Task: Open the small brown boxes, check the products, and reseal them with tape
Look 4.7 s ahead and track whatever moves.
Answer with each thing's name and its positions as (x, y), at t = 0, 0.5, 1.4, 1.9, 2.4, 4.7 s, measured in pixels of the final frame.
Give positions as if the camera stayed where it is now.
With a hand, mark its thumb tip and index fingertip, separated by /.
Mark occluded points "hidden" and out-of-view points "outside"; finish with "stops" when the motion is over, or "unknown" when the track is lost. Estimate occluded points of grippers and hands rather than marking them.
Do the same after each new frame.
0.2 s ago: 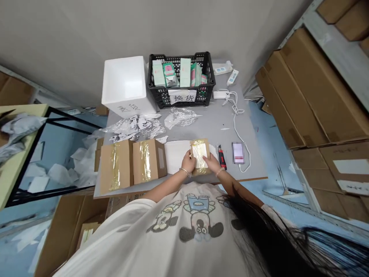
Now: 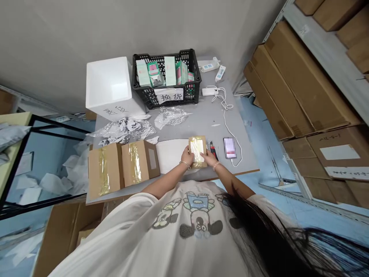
small taped brown box: (198, 152) (198, 152) (198, 152) (197, 152) (201, 148) (189, 152)
left hand: (192, 154)/(191, 146) (193, 156)/(190, 149) (197, 154)/(187, 147) (197, 151)/(191, 149) (192, 150)/(191, 152) (184, 155)/(182, 148)
right hand: (200, 154)/(200, 149) (209, 154)/(208, 155) (207, 155)/(206, 151) (205, 151)/(202, 150) (207, 150)/(205, 149) (191, 158)/(194, 150)

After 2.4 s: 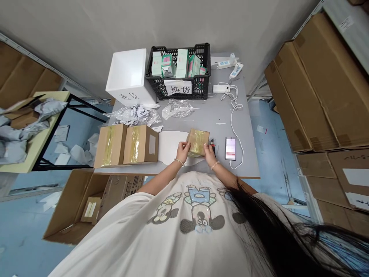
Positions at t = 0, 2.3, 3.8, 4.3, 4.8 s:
small taped brown box: (198, 142) (185, 144) (193, 151) (193, 154) (194, 151)
red and black utility knife: (213, 148) (213, 148) (219, 151) (221, 147) (236, 160)
left hand: (188, 142)/(187, 144) (180, 146)/(180, 140) (186, 158)/(181, 140) (188, 163)/(179, 147) (197, 161)/(199, 142)
right hand: (204, 145)/(203, 144) (185, 150)/(190, 143) (217, 157)/(224, 154) (220, 154)/(223, 152) (234, 157)/(236, 159)

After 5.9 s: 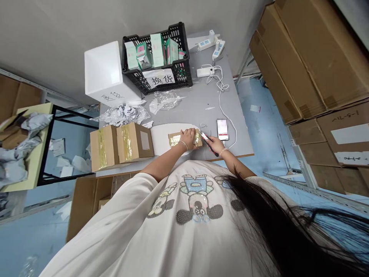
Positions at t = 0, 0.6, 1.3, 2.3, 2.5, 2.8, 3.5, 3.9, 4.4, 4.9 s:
red and black utility knife: (209, 144) (209, 142) (210, 140) (208, 150) (211, 148) (209, 140) (206, 141) (209, 144) (214, 136) (186, 135)
left hand: (197, 149)/(196, 129) (198, 148)/(196, 129) (197, 149)/(196, 129) (198, 148)/(196, 129) (198, 148)/(195, 129) (197, 148)/(195, 129) (197, 148)/(195, 129) (197, 149)/(196, 130) (182, 131)/(172, 128) (178, 134)/(168, 130)
right hand: (204, 140)/(204, 139) (208, 142)/(205, 136) (208, 140)/(206, 135) (208, 151)/(206, 145) (211, 150)/(208, 144) (211, 142)/(209, 137) (205, 142)/(204, 137) (208, 146)/(206, 141) (214, 138)/(214, 132) (189, 140)/(188, 129)

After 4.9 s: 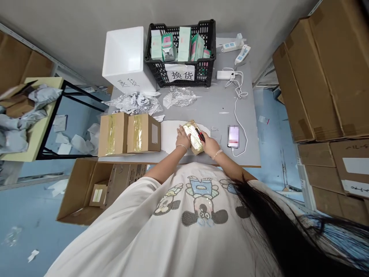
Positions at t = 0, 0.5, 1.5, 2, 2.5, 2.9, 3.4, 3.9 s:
red and black utility knife: (201, 136) (192, 131) (196, 143) (219, 148) (210, 149) (212, 146) (211, 143) (209, 146)
left hand: (190, 134)/(180, 128) (189, 133)/(184, 124) (189, 133)/(184, 124) (190, 134)/(180, 124) (184, 133)/(179, 129) (197, 148)/(195, 129) stops
right hand: (201, 142)/(202, 131) (193, 133)/(192, 125) (197, 150)/(197, 140) (219, 153)/(225, 145) (211, 144)/(210, 145) (209, 140)/(208, 142) (210, 144)/(210, 146) (209, 148)/(209, 151)

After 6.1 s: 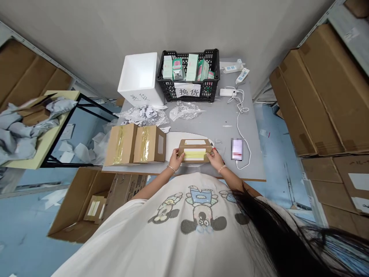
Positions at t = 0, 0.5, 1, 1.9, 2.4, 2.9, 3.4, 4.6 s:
red and black utility knife: (212, 148) (214, 151) (217, 157) (215, 160) (214, 164) (223, 160) (190, 151) (229, 153)
left hand: (183, 153)/(181, 150) (186, 149)/(180, 141) (202, 161)/(202, 141) (202, 161)/(202, 141) (202, 161)/(202, 141) (202, 163)/(200, 140) (183, 153)/(183, 153) (183, 152)/(177, 146)
right hand: (207, 154)/(207, 153) (216, 157)/(219, 152) (217, 155)/(214, 157) (214, 158)/(212, 160) (214, 163)/(212, 165) (223, 163)/(222, 165) (193, 153)/(195, 151) (233, 156)/(234, 155)

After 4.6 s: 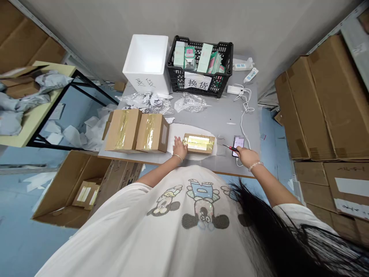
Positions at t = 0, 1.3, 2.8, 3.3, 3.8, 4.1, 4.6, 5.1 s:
red and black utility knife: (233, 149) (218, 146) (221, 155) (226, 158) (220, 155) (220, 156) (226, 148) (224, 149)
left hand: (187, 145)/(181, 137) (185, 149)/(183, 133) (205, 152)/(206, 134) (205, 153)/(206, 134) (205, 153)/(206, 134) (205, 154)/(207, 135) (198, 142)/(197, 133) (196, 143)/(196, 132)
right hand: (237, 153)/(237, 152) (217, 142)/(214, 145) (216, 152)/(217, 156) (221, 154)/(220, 157) (215, 149)/(215, 153) (215, 154)/(216, 157) (225, 155)/(226, 149) (201, 156)/(198, 148)

